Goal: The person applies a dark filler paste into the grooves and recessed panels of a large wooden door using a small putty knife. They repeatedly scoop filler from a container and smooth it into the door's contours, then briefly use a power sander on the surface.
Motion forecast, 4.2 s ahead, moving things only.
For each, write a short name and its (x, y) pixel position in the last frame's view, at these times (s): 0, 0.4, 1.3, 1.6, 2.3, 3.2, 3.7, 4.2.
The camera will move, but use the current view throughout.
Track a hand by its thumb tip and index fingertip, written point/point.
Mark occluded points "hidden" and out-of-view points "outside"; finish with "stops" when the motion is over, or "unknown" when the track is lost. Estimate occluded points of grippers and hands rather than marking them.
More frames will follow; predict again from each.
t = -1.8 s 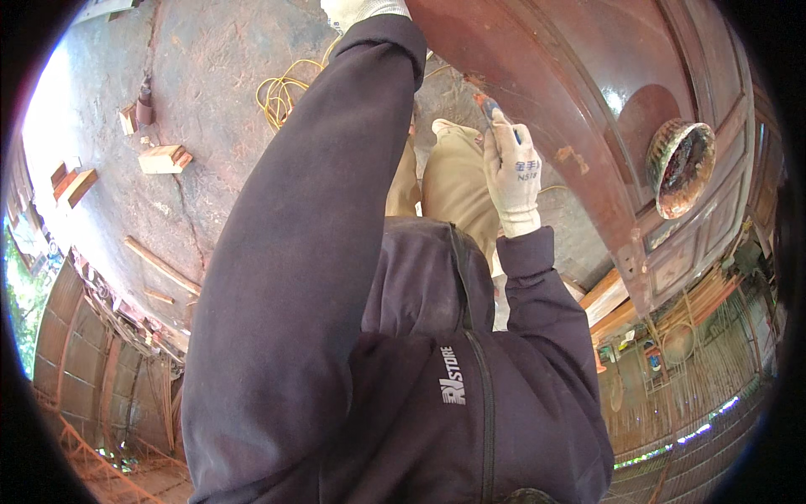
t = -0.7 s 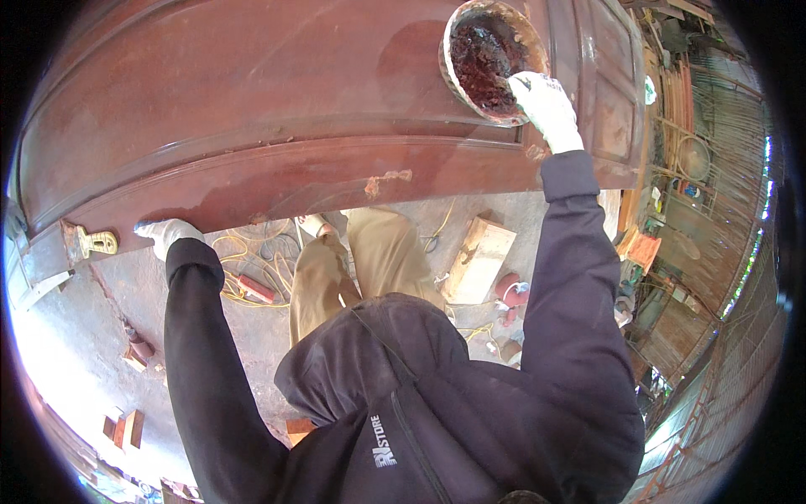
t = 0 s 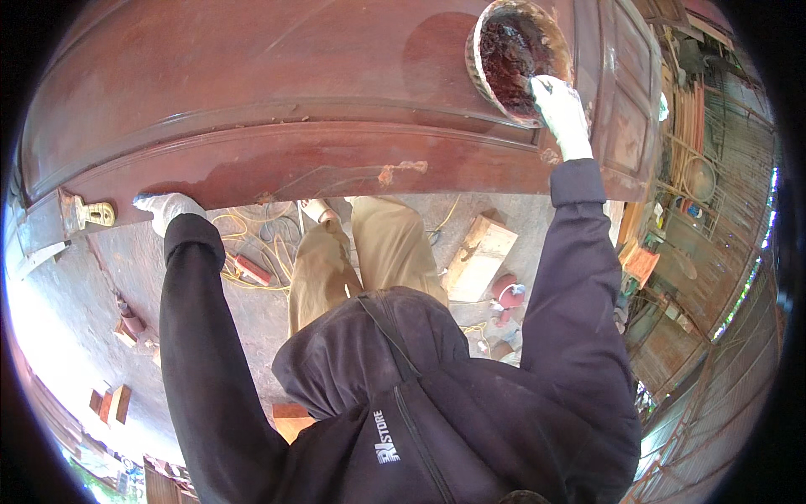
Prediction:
small narrow putty knife: (524, 84) (528, 76) (289, 182) (291, 181) (291, 193) (283, 197) (324, 157) (290, 185)
right hand: (534, 80)/(535, 80) (545, 88)/(543, 81) (317, 188)/(307, 185) (322, 181)/(312, 181) (327, 200)/(305, 190) (295, 205)/(294, 192) (334, 174)/(328, 163) (323, 199)/(301, 189)

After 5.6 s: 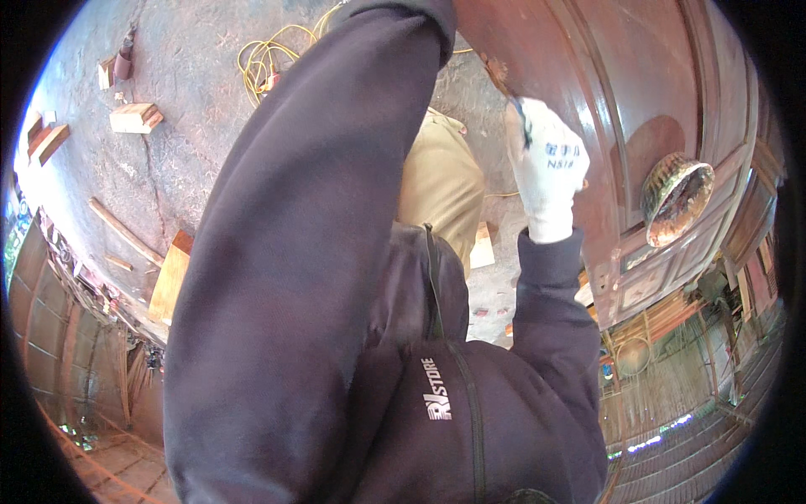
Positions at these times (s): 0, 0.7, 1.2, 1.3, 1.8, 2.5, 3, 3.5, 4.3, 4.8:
small narrow putty knife: (506, 91) (506, 65) (506, 69) (507, 77) (505, 80) (511, 103) (566, 153) (651, 263) (657, 182) (649, 171)
left hand: outside outside outside outside outside outside outside (321, 97)/(317, 84) (401, 226)/(379, 206) (398, 223)/(378, 203)
right hand: (515, 114)/(524, 101) (530, 98)/(525, 75) (529, 107)/(529, 96) (530, 120)/(529, 109) (524, 120)/(521, 106) (526, 141)/(526, 116) (580, 185)/(583, 169) (648, 274)/(648, 270) (665, 188)/(662, 180) (657, 177)/(654, 170)

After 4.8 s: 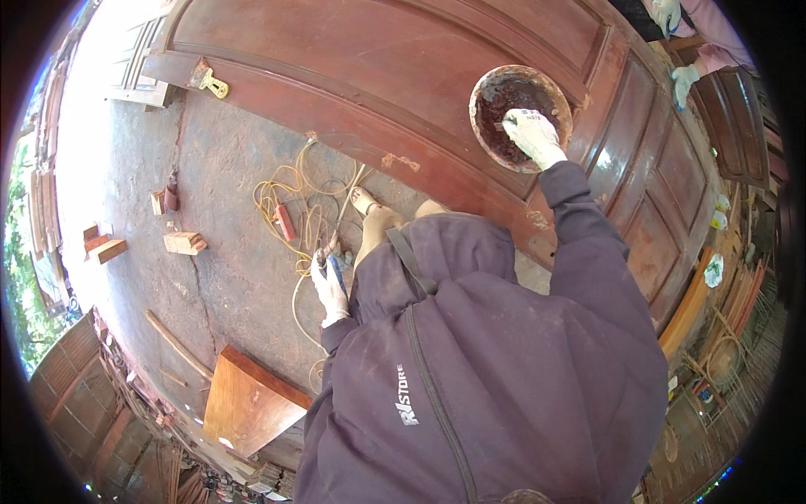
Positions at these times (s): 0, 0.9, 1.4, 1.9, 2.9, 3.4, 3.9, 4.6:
small narrow putty knife: (501, 126) (532, 131) (519, 134) (521, 137) (447, 129) (321, 125) stops
left hand: (328, 258)/(317, 251) (328, 243)/(316, 236) (331, 241)/(318, 234) (333, 238)/(322, 230) (327, 219)/(323, 211) (329, 144)/(318, 135) (324, 144)/(314, 135) (329, 139)/(312, 135)
right hand: (508, 124)/(509, 123) (541, 131)/(541, 131) (528, 132)/(528, 130) (529, 129)/(530, 127) (456, 138)/(455, 138) (337, 126)/(322, 119) (338, 130)/(319, 122) (342, 134)/(324, 124)

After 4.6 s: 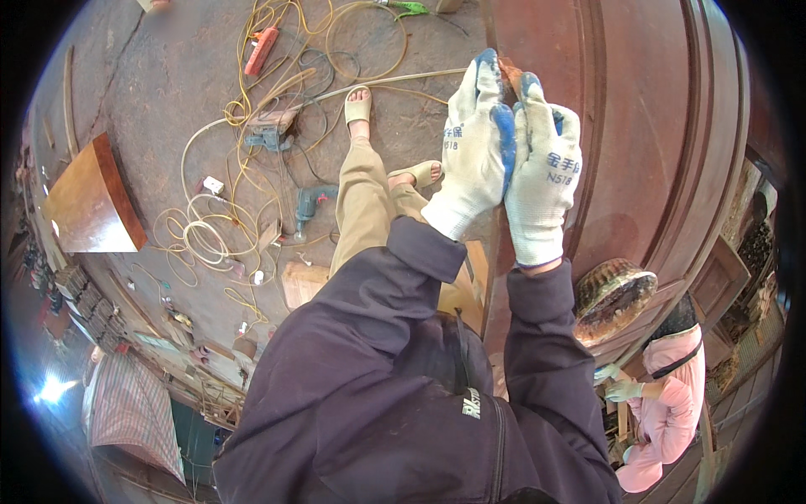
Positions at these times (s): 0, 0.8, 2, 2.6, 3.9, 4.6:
left hand: (512, 110)/(486, 58) (498, 110)/(488, 60) (499, 108)/(481, 54) (496, 107)/(491, 66) (494, 117)/(476, 67) (495, 110)/(490, 67)
right hand: (522, 120)/(527, 81) (526, 106)/(529, 72) (530, 101)/(535, 71) (528, 102)/(530, 72) (526, 114)/(528, 84) (521, 106)/(523, 72)

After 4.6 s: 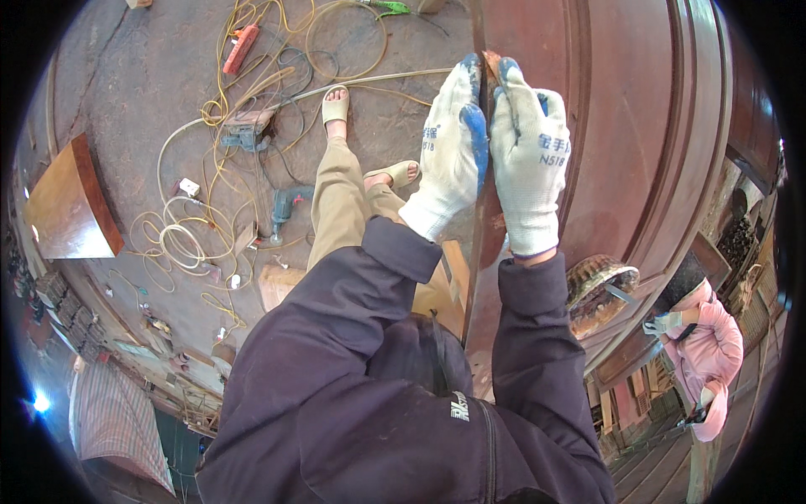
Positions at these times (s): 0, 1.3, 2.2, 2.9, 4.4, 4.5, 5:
small narrow putty knife: (495, 67) (521, 107) (530, 106) (496, 113) (532, 80) (527, 77) (501, 71)
left hand: (477, 107)/(472, 65) (488, 112)/(475, 61) (497, 122)/(476, 63) (423, 163)/(423, 140) (494, 134)/(483, 75) (483, 148)/(476, 86) (493, 117)/(478, 67)
right hand: (503, 104)/(505, 70) (530, 138)/(532, 109) (536, 134)/(539, 108) (503, 133)/(511, 134) (538, 112)/(539, 73) (538, 115)/(536, 76) (515, 117)/(513, 84)

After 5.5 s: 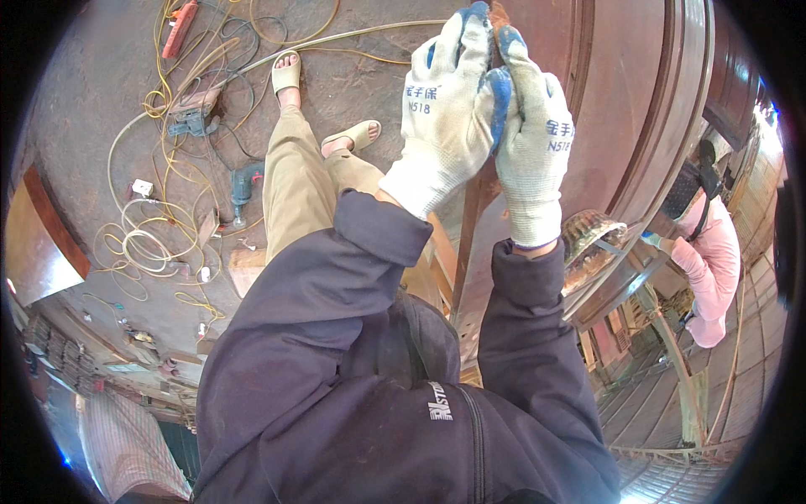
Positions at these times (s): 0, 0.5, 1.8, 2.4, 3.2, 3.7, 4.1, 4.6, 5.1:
small narrow putty knife: (500, 23) (500, 43) (553, 73) (552, 70) (565, 103) (526, 267) (514, 280) (558, 273) (572, 258)
left hand: (510, 77)/(486, 15) (499, 108)/(478, 46) (483, 60)/(466, 13) (482, 66)/(464, 13) (458, 296)/(605, 210) (658, 363)/(672, 316) (521, 253)/(521, 231) (506, 283)/(519, 197) (334, 244)/(343, 218)
right hand: (506, 84)/(506, 48) (503, 110)/(504, 76) (540, 104)/(559, 83) (541, 103)/(557, 80) (550, 127)/(564, 106) (511, 284)/(515, 268) (500, 297)/(509, 282) (545, 289)/(550, 277) (565, 273)/(566, 267)

